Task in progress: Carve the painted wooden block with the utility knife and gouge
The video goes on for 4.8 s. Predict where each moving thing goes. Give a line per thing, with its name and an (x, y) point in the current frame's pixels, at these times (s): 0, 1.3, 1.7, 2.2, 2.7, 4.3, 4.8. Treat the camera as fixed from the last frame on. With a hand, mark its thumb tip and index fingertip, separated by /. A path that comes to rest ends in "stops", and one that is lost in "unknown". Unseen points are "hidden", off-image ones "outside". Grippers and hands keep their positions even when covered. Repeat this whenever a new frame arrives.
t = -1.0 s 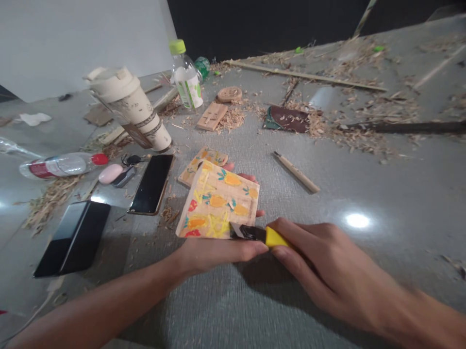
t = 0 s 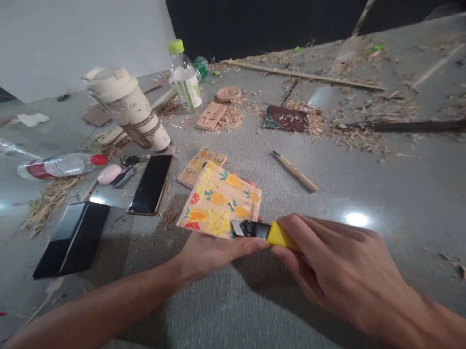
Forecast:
left hand: (273, 238)/(261, 219) (272, 241)/(261, 219) (271, 241)/(264, 210) (268, 236)/(260, 205) (272, 241)/(263, 200) (273, 252)/(266, 215) (274, 253)/(267, 222)
right hand: (274, 246)/(288, 248) (273, 246)/(290, 253) (272, 246)/(289, 254) (274, 242)/(291, 247) (273, 246)/(289, 255) (267, 254)/(281, 269) (268, 252)/(282, 270)

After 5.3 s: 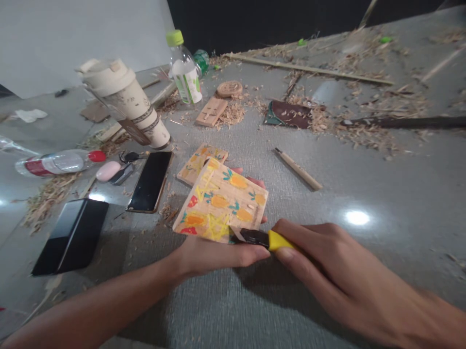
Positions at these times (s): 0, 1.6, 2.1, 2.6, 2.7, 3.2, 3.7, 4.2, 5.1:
yellow and black utility knife: (272, 240) (275, 238) (275, 233) (276, 237) (276, 238) (276, 232) (275, 231) (274, 230) (282, 223)
left hand: (275, 253)/(272, 210) (278, 246)/(268, 224) (272, 238)/(267, 215) (273, 245)/(259, 196) (275, 245)/(262, 199) (273, 239)/(267, 216) (270, 235)/(265, 207) (272, 234)/(258, 196) (265, 233)/(258, 191)
right hand: (268, 252)/(280, 268) (278, 251)/(295, 257) (278, 247)/(298, 254) (278, 248)/(297, 258) (278, 249)/(297, 259) (277, 246)/(295, 251) (276, 243)/(296, 248) (276, 242)/(294, 248) (282, 233)/(297, 242)

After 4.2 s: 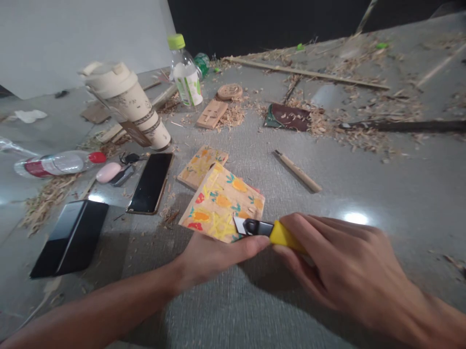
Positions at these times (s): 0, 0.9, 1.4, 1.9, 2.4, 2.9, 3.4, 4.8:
yellow and black utility knife: (275, 232) (283, 224) (280, 233) (280, 232) (277, 240) (277, 239) (280, 228) (281, 230)
left hand: (273, 236)/(259, 197) (266, 234)/(259, 193) (264, 240)/(252, 185) (267, 238)/(259, 192) (271, 250)/(263, 190) (273, 249)/(265, 190) (268, 240)/(255, 180) (229, 251)/(251, 179)
right hand: (277, 244)/(295, 250) (283, 235)/(297, 244) (283, 235)/(300, 254) (274, 244)/(297, 256) (273, 244)/(292, 261) (273, 241)/(290, 259) (277, 237)/(276, 233) (286, 240)/(260, 215)

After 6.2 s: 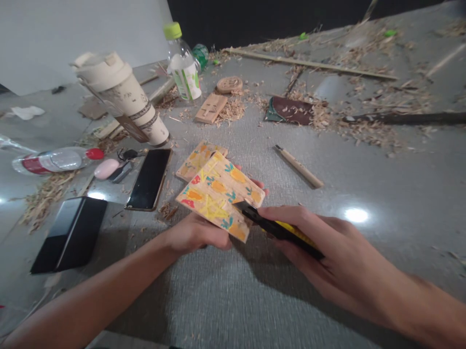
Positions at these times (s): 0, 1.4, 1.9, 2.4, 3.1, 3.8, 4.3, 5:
square wooden block painted with carrots: (221, 196) (223, 203) (219, 200) (218, 198) (217, 195) (220, 201) (223, 193) outside
yellow and black utility knife: (280, 229) (282, 232) (282, 240) (284, 238) (286, 198) (283, 189) (271, 206) (338, 301)
left hand: (233, 250)/(255, 181) (240, 259)/(265, 193) (242, 249)/(263, 202) unknown
right hand: (284, 239)/(257, 215) (279, 247)/(260, 223) (271, 249)/(258, 230) (277, 245)/(259, 223) (267, 212)/(269, 187) (272, 205)/(278, 184) (265, 223)/(267, 201) outside/(332, 296)

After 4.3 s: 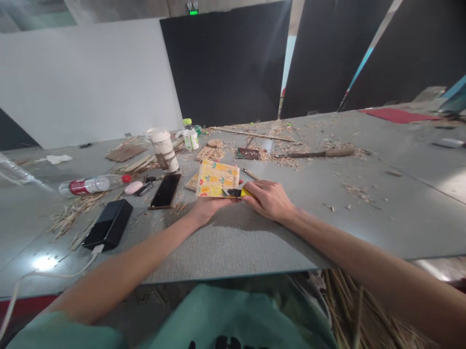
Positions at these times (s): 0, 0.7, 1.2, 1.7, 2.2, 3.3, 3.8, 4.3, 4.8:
square wooden block painted with carrots: (218, 179) (208, 208) (200, 215) (200, 223) (198, 225) stops
yellow and black utility knife: (242, 193) (257, 192) (235, 230) (229, 241) (230, 243) stops
left hand: (236, 191)/(237, 182) (233, 231)/(220, 183) (225, 240)/(212, 197) (225, 245)/(209, 202) (225, 247)/(206, 203) (227, 249)/(216, 217) (226, 249)/(216, 217) (228, 247)/(221, 234) (228, 249)/(218, 222)
right hand: (241, 202)/(240, 191) (254, 198)/(261, 201) (233, 238)/(239, 237) (225, 253)/(236, 250) (226, 255)/(234, 250) stops

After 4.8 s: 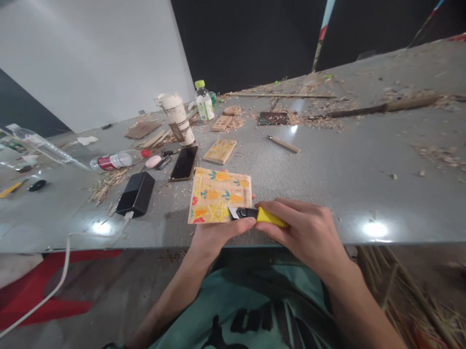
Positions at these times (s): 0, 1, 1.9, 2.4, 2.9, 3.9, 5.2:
square wooden block painted with carrots: (221, 195) (220, 198) (232, 150) (234, 153) stops
yellow and black utility knife: (259, 214) (260, 214) (286, 136) (286, 141) (285, 140) (278, 146) (278, 146)
left hand: (256, 218)/(242, 190) (257, 216)/(247, 199) (223, 135)/(231, 136) unknown
right hand: (255, 223)/(261, 216) (254, 225)/(260, 212) (279, 140)/(284, 136) (281, 146)/(286, 142) (280, 145)/(285, 143) (273, 151)/(276, 146) (274, 152)/(278, 147)

